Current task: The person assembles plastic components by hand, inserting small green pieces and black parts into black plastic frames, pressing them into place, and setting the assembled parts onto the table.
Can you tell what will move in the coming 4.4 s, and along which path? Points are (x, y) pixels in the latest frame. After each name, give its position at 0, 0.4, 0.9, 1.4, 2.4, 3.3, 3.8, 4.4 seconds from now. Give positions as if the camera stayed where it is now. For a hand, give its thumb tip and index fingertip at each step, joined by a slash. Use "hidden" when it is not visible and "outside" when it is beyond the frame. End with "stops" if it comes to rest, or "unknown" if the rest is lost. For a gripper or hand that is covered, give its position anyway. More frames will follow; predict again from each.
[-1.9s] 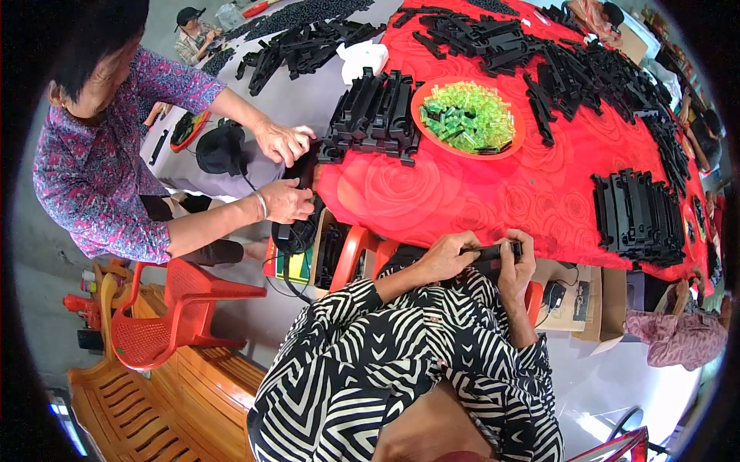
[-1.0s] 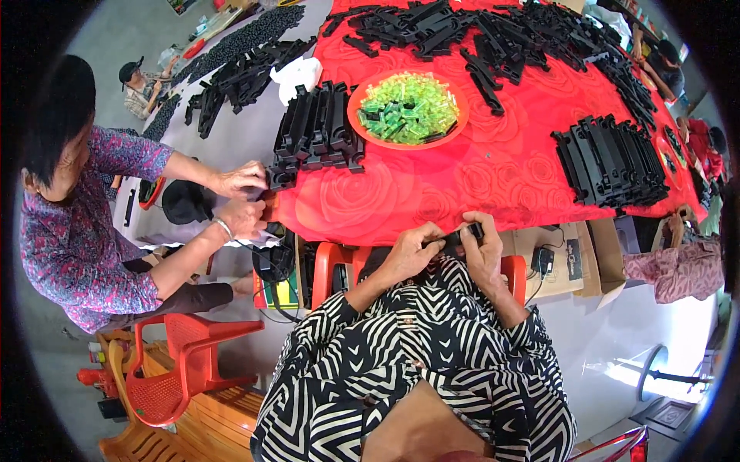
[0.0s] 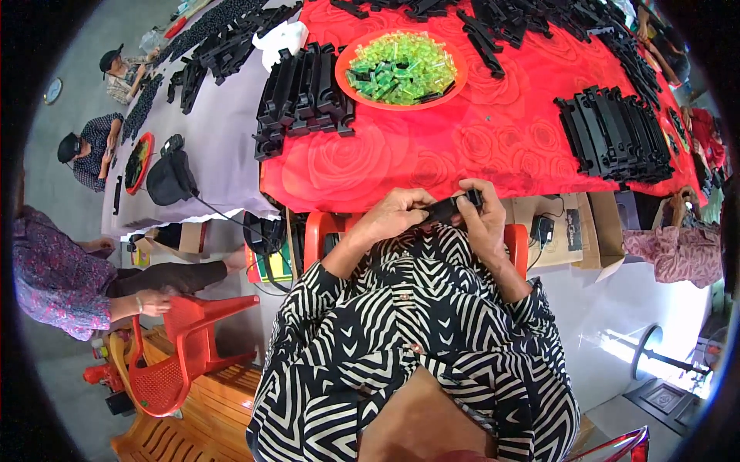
long black plastic frame: (444, 209) (445, 210) (448, 205) (449, 198) (441, 208) (434, 203) (433, 202) (414, 171)
left hand: (425, 214)/(437, 210) (426, 216)/(436, 212) (430, 212)/(431, 212) (439, 207)/(436, 212) (436, 201)/(439, 210) (434, 199)/(430, 208) (432, 199)/(431, 209) (407, 183)/(404, 172)
right hand: (461, 198)/(463, 185) (461, 198)/(464, 187) (476, 189)/(485, 172) (458, 210)/(459, 182) (439, 221)/(450, 180) (430, 218)/(442, 186) (431, 217)/(441, 186) (444, 220)/(445, 206)

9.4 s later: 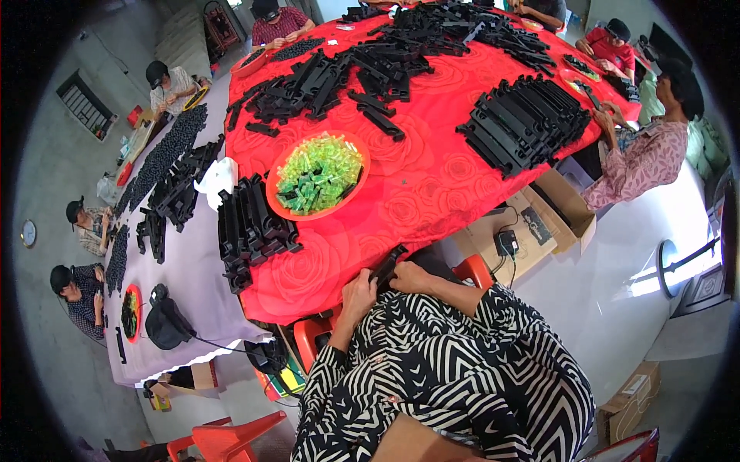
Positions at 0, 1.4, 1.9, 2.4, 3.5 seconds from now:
long black plastic frame: (383, 271) (383, 272) (385, 277) (367, 253) (386, 260)
left hand: (374, 279)/(369, 275) (375, 279)/(369, 275) (382, 282)/(376, 276) (365, 264)/(368, 266) (384, 269)/(378, 263)
right hand: (392, 282)/(396, 278) (393, 282)/(396, 278) (396, 265)/(394, 264) (400, 266)/(393, 254) (396, 277)/(391, 262)

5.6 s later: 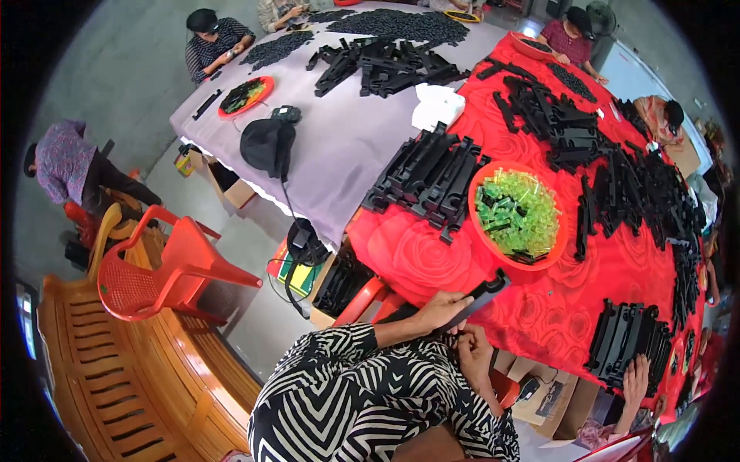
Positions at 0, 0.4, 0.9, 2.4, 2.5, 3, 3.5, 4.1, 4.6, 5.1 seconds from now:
long black plastic frame: (472, 303) (466, 306) (454, 294) (447, 236) (442, 191) (408, 152) (402, 158) stops
long black plastic frame: (582, 229) (582, 229) (582, 229) (582, 229) (582, 229) (582, 229) (585, 236) (575, 249) (489, 278) (476, 277)
left hand: (470, 302)/(467, 316) (468, 296)/(467, 310) (460, 287)/(462, 300) (463, 243)/(453, 235) (451, 211)/(439, 204) (429, 157)/(410, 147) (468, 217)/(466, 216) (485, 312)/(481, 308) (475, 278)/(480, 283) (469, 277)/(473, 276)
right hand: (463, 337)/(463, 331) (471, 331)/(474, 320) (542, 303)/(547, 293) (582, 263)/(582, 260) (585, 263)/(586, 259) (581, 258)/(582, 256) (575, 257)/(586, 256) (580, 290)/(579, 281) (516, 309)/(511, 300) (524, 296)/(526, 287)

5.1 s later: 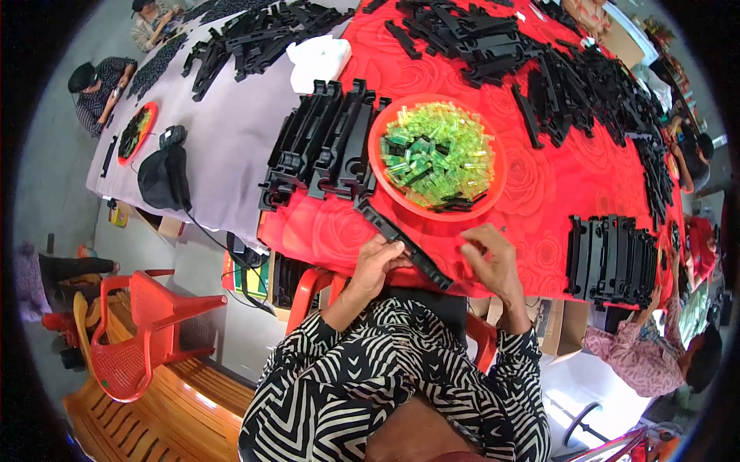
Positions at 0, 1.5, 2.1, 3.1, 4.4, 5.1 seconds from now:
long black plastic frame: (404, 244) (398, 283) (405, 291) (421, 286) (423, 284) (416, 275)
small green vial: hidden (442, 253) (414, 261) (429, 261) (423, 266) (415, 257)
left hand: (398, 243)/(403, 238) (390, 244)/(408, 260) (410, 256)/(422, 260) (413, 263)/(428, 261) (418, 278)/(422, 265) (416, 261)/(412, 262)
right hand: (468, 247)/(467, 236) (458, 244)/(463, 238) (422, 255)/(426, 248) (442, 254)/(446, 254) (435, 274)/(436, 263) (439, 278)/(449, 261)

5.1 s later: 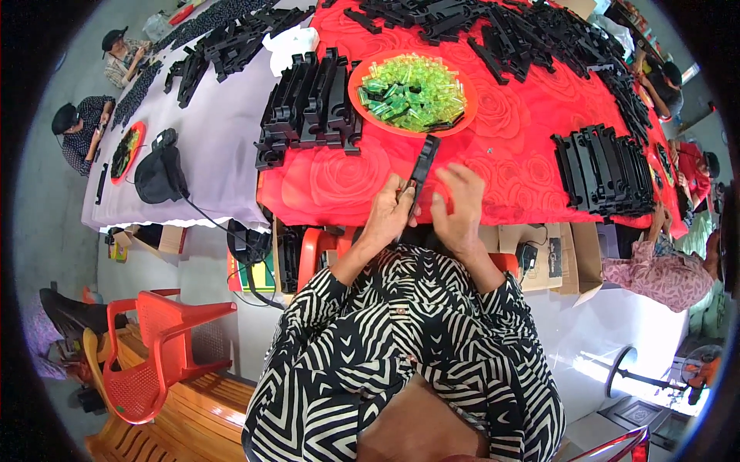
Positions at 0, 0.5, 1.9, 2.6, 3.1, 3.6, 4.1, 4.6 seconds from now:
long black plastic frame: (415, 187) (431, 199) (422, 212) (420, 209) (423, 212) (422, 213) (417, 209) (423, 209)
small green vial: (412, 187) (426, 201) (418, 213) (417, 210) (418, 212) (420, 212) (413, 210) hidden
left hand: (413, 189)/(410, 193) (429, 206)/(421, 208) (417, 223)/(412, 222) (411, 223)/(408, 219) (410, 231)/(411, 218) (408, 234)/(413, 220) (406, 223)/(404, 217) (408, 215)/(410, 199)
right hand: (439, 196)/(444, 172) (432, 198)/(434, 189) (421, 217)/(428, 204) (423, 209)/(431, 201) (423, 211)/(435, 199) (420, 215)/(435, 200) (413, 221)/(427, 205) (420, 220)/(427, 206)

